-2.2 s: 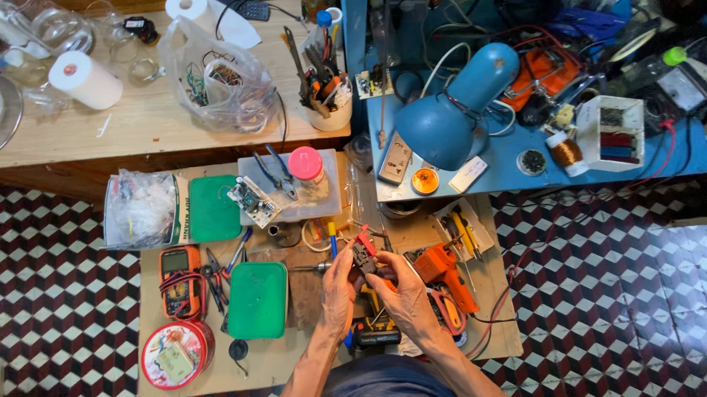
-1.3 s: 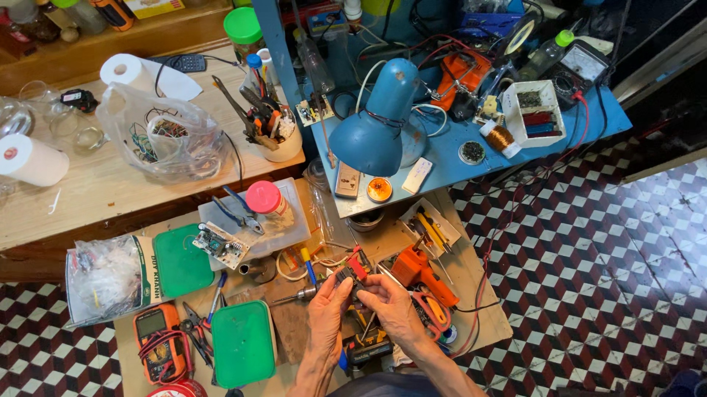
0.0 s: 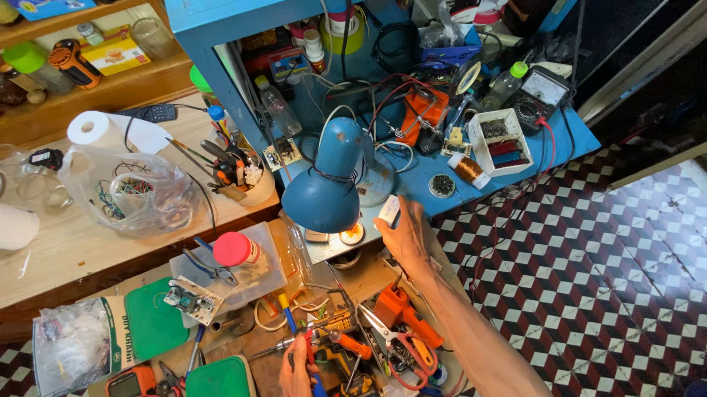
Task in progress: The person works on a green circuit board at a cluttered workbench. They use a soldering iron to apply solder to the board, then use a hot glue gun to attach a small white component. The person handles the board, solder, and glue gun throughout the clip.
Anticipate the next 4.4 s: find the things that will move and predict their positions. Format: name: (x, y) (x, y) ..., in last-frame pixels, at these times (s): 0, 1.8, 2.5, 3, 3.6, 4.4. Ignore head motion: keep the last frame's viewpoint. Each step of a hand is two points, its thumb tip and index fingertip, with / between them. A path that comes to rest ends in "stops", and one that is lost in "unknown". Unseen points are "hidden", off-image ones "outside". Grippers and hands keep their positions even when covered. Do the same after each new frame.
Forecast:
red and black trigger switch: (306, 348) outside outside outside outside outside
left hand: (299, 344)/(301, 343) outside outside outside/(270, 385) outside outside
right hand: (376, 224)/(401, 195) (330, 372)/(341, 385) outside outside outside outside

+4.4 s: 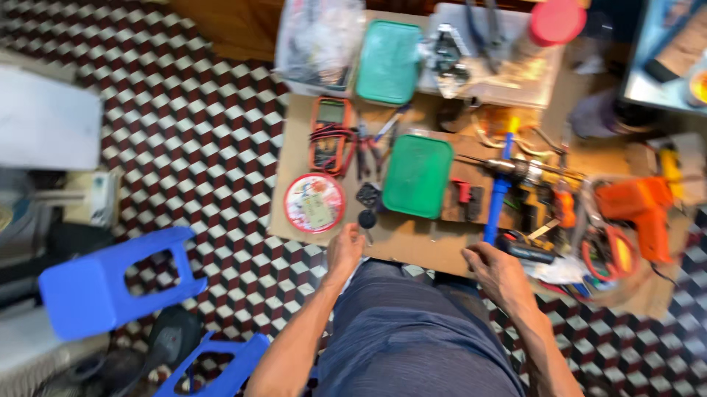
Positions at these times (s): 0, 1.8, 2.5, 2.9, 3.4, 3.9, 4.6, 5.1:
green circuit board: (447, 61) (447, 61) (447, 61) (467, 45) (578, 60) outside outside outside
left hand: (363, 235)/(355, 224) (480, 186)/(470, 185) (465, 120)/(454, 114) (458, 80)/(457, 87) (509, 117)/(507, 123) (631, 198)/(610, 201) (682, 95)/(663, 76) outside

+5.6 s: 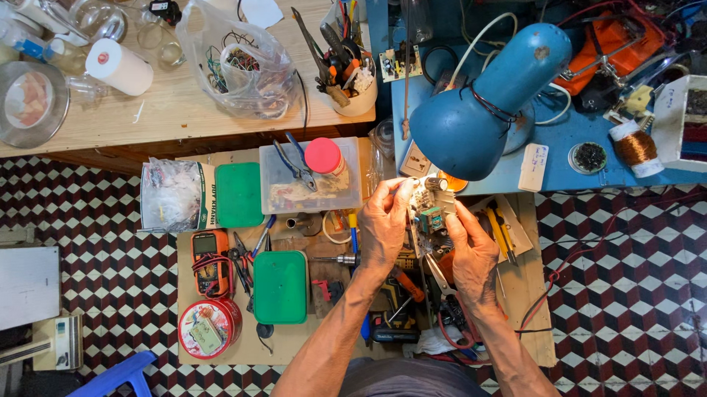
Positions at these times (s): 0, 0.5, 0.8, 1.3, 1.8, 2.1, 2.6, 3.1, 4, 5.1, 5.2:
green circuit board: (431, 215) (424, 219) (422, 218) (412, 214) (414, 215) (413, 215) (414, 222) (415, 227) (416, 244) (296, 301) (267, 316)
orange soldering gun: (447, 268) (447, 268) (447, 268) (447, 268) (447, 268) (447, 268) (447, 268) (447, 268) (447, 268) (447, 268) (467, 270)
left hand: (408, 187)/(411, 184) (393, 191)/(399, 188) (384, 191)/(391, 189) (374, 193)/(381, 193) (376, 196)/(382, 196) (375, 196)/(380, 196) (379, 199)/(386, 194) (391, 213)/(374, 190) (389, 215)/(400, 205) (281, 267)/(301, 266) (246, 292)/(266, 284)
right hand: (449, 219)/(451, 199) (462, 219)/(451, 203) (470, 221)/(453, 206) (451, 226)/(436, 215) (452, 224)/(437, 216) (452, 224)/(436, 215) (457, 226)/(433, 217) (429, 250)/(423, 224) (395, 271)/(424, 233) (448, 303)/(458, 285) (474, 290)/(490, 271)

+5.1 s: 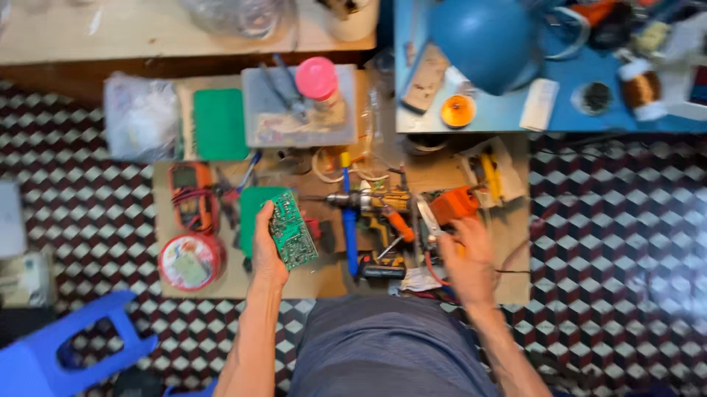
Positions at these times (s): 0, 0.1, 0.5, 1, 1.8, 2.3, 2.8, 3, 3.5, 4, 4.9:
green circuit board: (292, 230) (265, 246) (272, 255) (330, 251) (288, 224) (274, 225) stops
orange soldering gun: (455, 210) (453, 212) (457, 220) (504, 235) (442, 233) (456, 238) stops
round tin of orange flux: (457, 111) (457, 111) (457, 111) (457, 111) (457, 111) (457, 111) (459, 112) (458, 110) (460, 112) (464, 116) (461, 161)
round tin of metal shavings: (593, 97) (593, 97) (593, 97) (593, 97) (593, 97) (593, 97) (596, 85) (514, 100) (509, 98) (497, 117) (474, 153)
spool of copper wire: (641, 90) (641, 90) (641, 90) (641, 90) (641, 90) (641, 90) (641, 90) (662, 70) (651, 88) stops
left hand: (273, 202)/(294, 202) (235, 228)/(256, 221) (238, 247)/(245, 239) (312, 223)/(331, 225) (266, 205)/(263, 206) (285, 188)/(266, 180) (473, 124)/(448, 94) (464, 130)/(436, 93) (467, 132)/(446, 90) (473, 128)/(454, 95) (471, 183)/(464, 139)
right hand: (445, 239)/(456, 221) (468, 229)/(486, 211) (468, 231)/(486, 210) (505, 251)/(521, 226) (444, 254)/(464, 227) (543, 189)/(567, 170) (579, 98)/(605, 66) (509, 110)/(522, 77) (516, 111)/(531, 83) (482, 95)/(509, 66) (483, 163)/(475, 140)

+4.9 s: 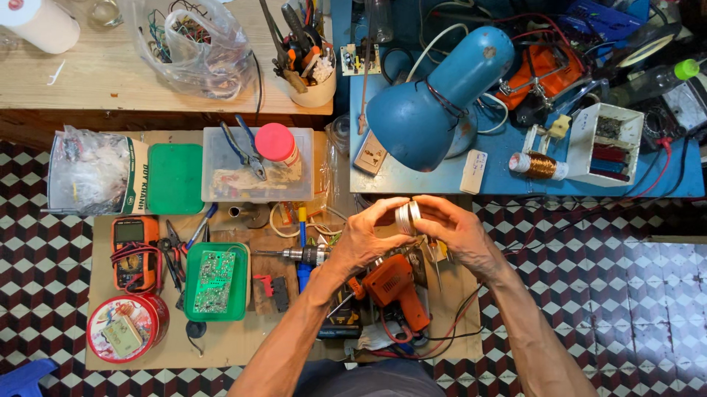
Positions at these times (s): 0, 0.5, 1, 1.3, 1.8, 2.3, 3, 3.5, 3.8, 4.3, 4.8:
round tin of orange flux: (402, 219) (390, 244) (384, 253) (388, 271) (391, 259) (396, 265) (413, 270) (396, 262) (394, 259) (382, 253) (370, 250)
round tin of metal shavings: (414, 213) (401, 242) (395, 252) (398, 269) (398, 262) (406, 272) (420, 274) (403, 265) (404, 263) (392, 254) (380, 251)
left hand: (412, 239)/(405, 200) (392, 270)/(392, 225) (384, 276)/(388, 236) (387, 293)/(392, 247) (385, 271)/(396, 241) (383, 247)/(410, 259) (408, 292)/(413, 244) (383, 257)/(410, 260) (381, 253)/(407, 259) (372, 239)/(402, 243) (363, 232)/(391, 238)
right hand: (421, 222)/(415, 201) (406, 256)/(403, 225) (403, 270)/(403, 236) (408, 259)/(396, 250) (412, 262)/(413, 238) (410, 295)/(408, 250) (434, 256)/(423, 262) (397, 281)/(414, 249) (393, 278)/(414, 250) (384, 273)/(403, 231) (373, 264)/(393, 229)

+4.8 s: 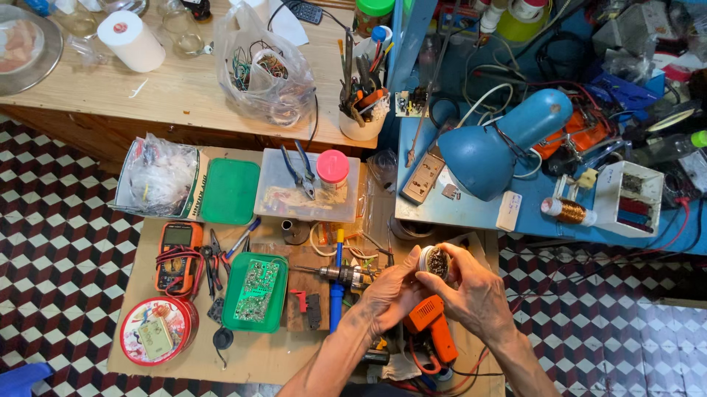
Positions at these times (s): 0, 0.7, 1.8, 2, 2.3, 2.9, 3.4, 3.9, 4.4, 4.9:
green circuit board: (256, 290) (256, 290) (256, 282) (260, 280) (341, 303) (378, 295) (389, 292) (389, 294) (392, 289) (385, 282)
orange soldering gun: (430, 323) (430, 323) (457, 319) (510, 309) (490, 251) (466, 259) (471, 256) (470, 253) (502, 273) (491, 307)
round tin of orange flux: (426, 261) (437, 222) (433, 209) stops
round tin of metal shavings: (437, 261) (436, 218) (435, 204) stops
left hand: (414, 247)/(437, 256) (311, 303)/(301, 291) (263, 273)/(250, 260) (262, 267)/(264, 257) (341, 288)/(345, 282) (357, 262)/(387, 272) (370, 260)/(385, 264) (376, 262)/(390, 259) (381, 269)/(394, 264) (367, 253)/(386, 253)
right hand: (422, 277)/(439, 248) (427, 225)/(455, 208) (451, 338)/(461, 315) (466, 311)/(474, 293) (456, 260)/(465, 252) (440, 278)/(453, 265) (438, 271)/(446, 262) (437, 267)/(447, 258) (460, 280)/(464, 270) (448, 318)/(451, 303)

